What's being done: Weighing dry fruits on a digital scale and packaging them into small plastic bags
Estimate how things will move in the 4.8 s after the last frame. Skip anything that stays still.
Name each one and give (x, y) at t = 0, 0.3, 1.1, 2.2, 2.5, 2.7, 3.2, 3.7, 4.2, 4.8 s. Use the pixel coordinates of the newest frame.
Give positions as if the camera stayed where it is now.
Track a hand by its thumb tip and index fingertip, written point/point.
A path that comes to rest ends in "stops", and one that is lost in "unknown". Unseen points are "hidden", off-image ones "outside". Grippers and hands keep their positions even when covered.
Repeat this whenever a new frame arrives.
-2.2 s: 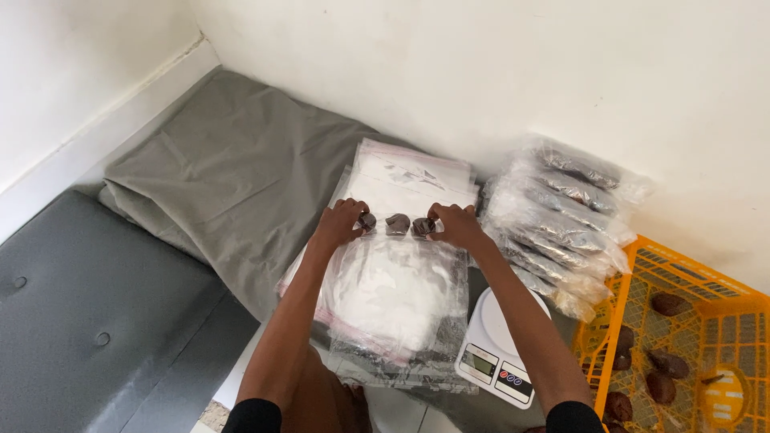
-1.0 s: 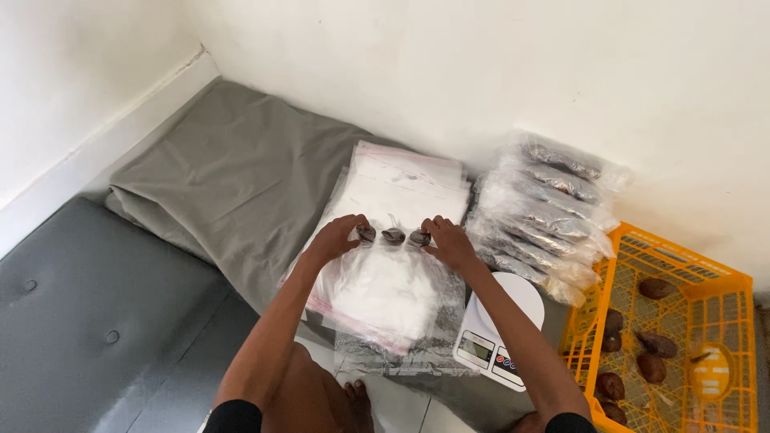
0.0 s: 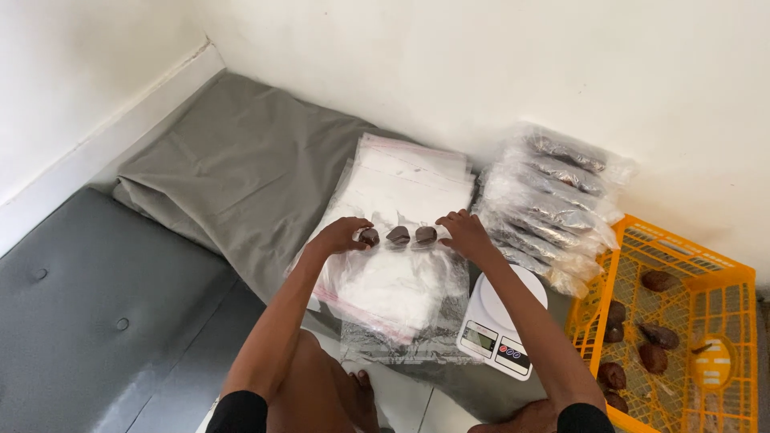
clear plastic pack of three fruits: (398, 237) (398, 241) (396, 246) (397, 252) (397, 256) (395, 260) (396, 267) (396, 265) (395, 262) (394, 269)
left hand: (368, 251)/(371, 228) (365, 254)/(369, 231) (360, 255)/(368, 234) (365, 253)/(359, 248) (361, 258)/(362, 241) (359, 265)/(368, 239) (358, 272)/(366, 251) (355, 274)/(364, 251) (353, 273)/(367, 250) (367, 265)/(365, 258)
right hand: (441, 242)/(439, 225) (444, 244)/(443, 233) (451, 253)/(449, 247) (448, 257)/(446, 253) (450, 258)/(448, 252) (451, 262)/(449, 257) (446, 270)/(445, 254) (445, 268)/(446, 259) (444, 266)/(437, 256) (437, 275)/(445, 274)

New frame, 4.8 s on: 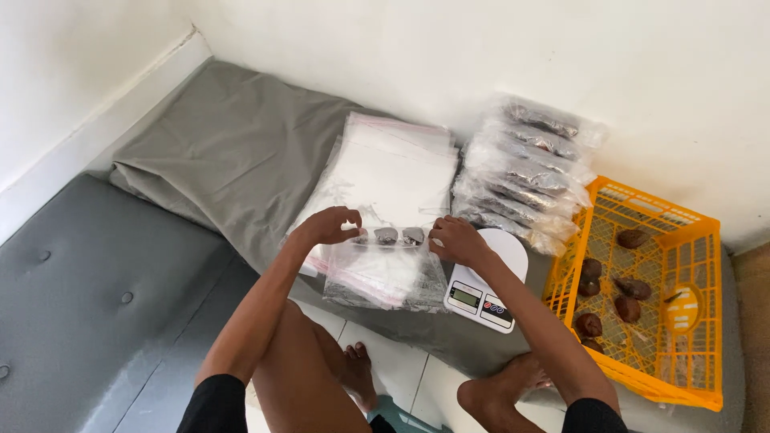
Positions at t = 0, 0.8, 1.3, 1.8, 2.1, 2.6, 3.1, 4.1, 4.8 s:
left hand: (359, 234)/(357, 228) (356, 258)/(358, 238) (358, 240)/(359, 220) (354, 248)/(359, 225) (353, 251)/(359, 227) (358, 240)/(361, 233) (357, 248)/(366, 229) (353, 256)/(360, 231) (350, 261)/(360, 239)
right hand: (426, 242)/(434, 241) (428, 257)/(429, 241) (428, 237)/(432, 226) (432, 241)/(429, 232) (429, 245)/(431, 240) (431, 251)/(426, 231) (431, 250)/(431, 244) (432, 254)/(431, 239) (431, 260)/(425, 246)

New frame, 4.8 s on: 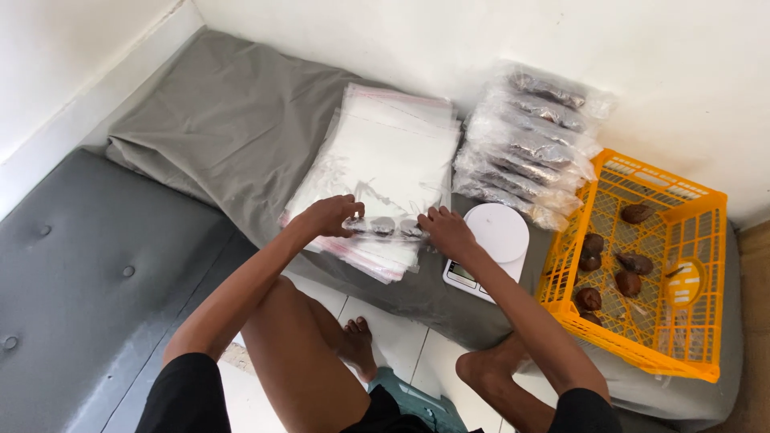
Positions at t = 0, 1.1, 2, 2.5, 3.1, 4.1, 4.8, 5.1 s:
clear plastic pack of three fruits: (383, 226) (428, 217) (509, 240) (505, 244) (539, 151) (541, 109) stops
left hand: (348, 238)/(358, 216) (388, 235)/(404, 203) (488, 237)/(493, 223) (487, 230)/(481, 237) (507, 125)/(509, 128) (522, 96)/(532, 85) (525, 107)/(540, 80) (492, 148)/(499, 137)
right hand: (430, 238)/(424, 223) (480, 242)/(471, 228) (570, 209)/(570, 253) (563, 224)/(569, 259) (610, 155)/(596, 155) (570, 119)/(589, 103) (559, 127)/(581, 97) (576, 144)/(599, 117)

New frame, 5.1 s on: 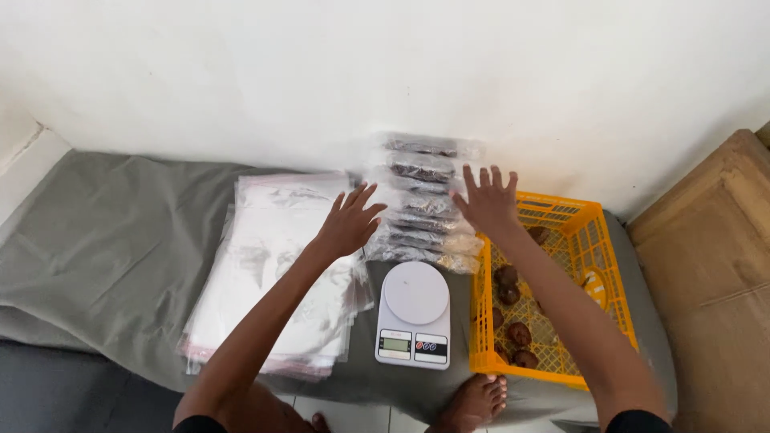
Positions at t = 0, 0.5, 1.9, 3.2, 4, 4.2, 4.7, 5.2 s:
pointed dark brown fruit: (496, 318) (496, 318) (496, 318) (517, 275) (467, 267) (441, 276) (417, 280) (413, 280)
left hand: (378, 221)/(383, 208) (354, 312)/(358, 299) (373, 299)/(372, 282) (367, 292)/(368, 276) (375, 281)/(379, 262) stops
right hand: (455, 197)/(466, 169) (547, 233)/(560, 228) (501, 319)/(495, 301) (532, 269)/(528, 278) (475, 273)/(477, 263) (442, 291)/(446, 265) (423, 292)/(420, 270) (419, 292)/(417, 267)

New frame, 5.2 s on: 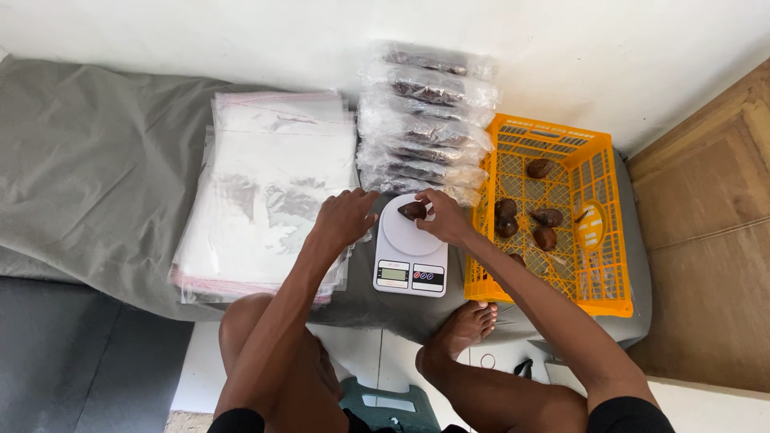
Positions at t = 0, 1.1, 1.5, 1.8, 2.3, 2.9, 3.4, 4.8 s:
round dark brown fruit: (505, 208) (505, 208) (505, 208) (505, 208) (505, 208) (499, 208) (503, 203) (511, 154)
left hand: (373, 217)/(375, 195) (422, 219)/(425, 207) (415, 225)/(423, 207) (413, 227)/(423, 207) (420, 224)/(426, 210) (413, 219)/(421, 201) (411, 215)/(417, 198) (439, 200)/(441, 176)
right hand: (419, 223)/(417, 198) (449, 199)/(445, 186) (511, 177)/(506, 168) (551, 192)/(550, 184) (555, 212)/(556, 203) (506, 215)/(505, 198) (499, 205)/(508, 193) (529, 157)/(507, 156)

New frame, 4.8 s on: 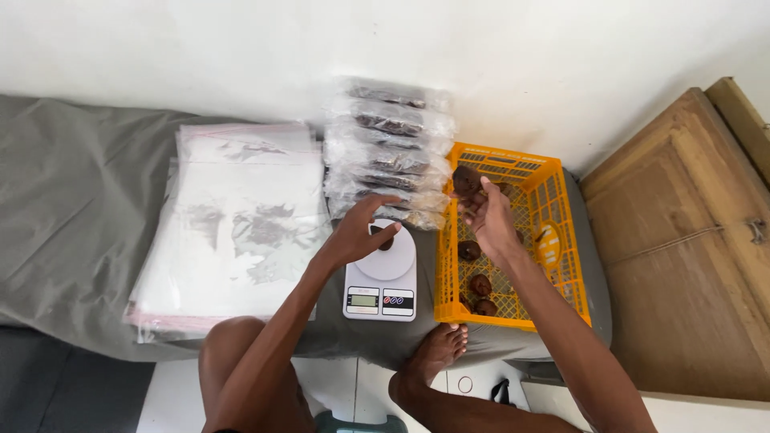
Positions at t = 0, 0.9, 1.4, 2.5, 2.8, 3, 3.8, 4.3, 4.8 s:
round dark brown fruit: (466, 180) (406, 227) (480, 227) (476, 229) (476, 229) hidden hidden hidden hidden
oval reddish-brown fruit: (501, 190) (501, 190) (501, 190) (498, 190) (499, 187) (479, 199) (416, 234) (401, 236) (412, 234)
left hand: (400, 225)/(402, 202) (397, 226)/(398, 197) (383, 206)/(381, 184) (379, 202)/(377, 183) (384, 204)/(383, 184) (402, 215)/(408, 195) (405, 249)/(407, 212) (398, 253)/(392, 198) (366, 249)/(379, 225)
right hand: (482, 182)/(463, 182) (402, 227)/(406, 212) (473, 228)/(487, 218) (489, 199)/(506, 184) (487, 198)/(508, 183) (470, 211)/(492, 194) (418, 251)/(423, 247) (408, 256)/(403, 222) (406, 244)/(416, 221)

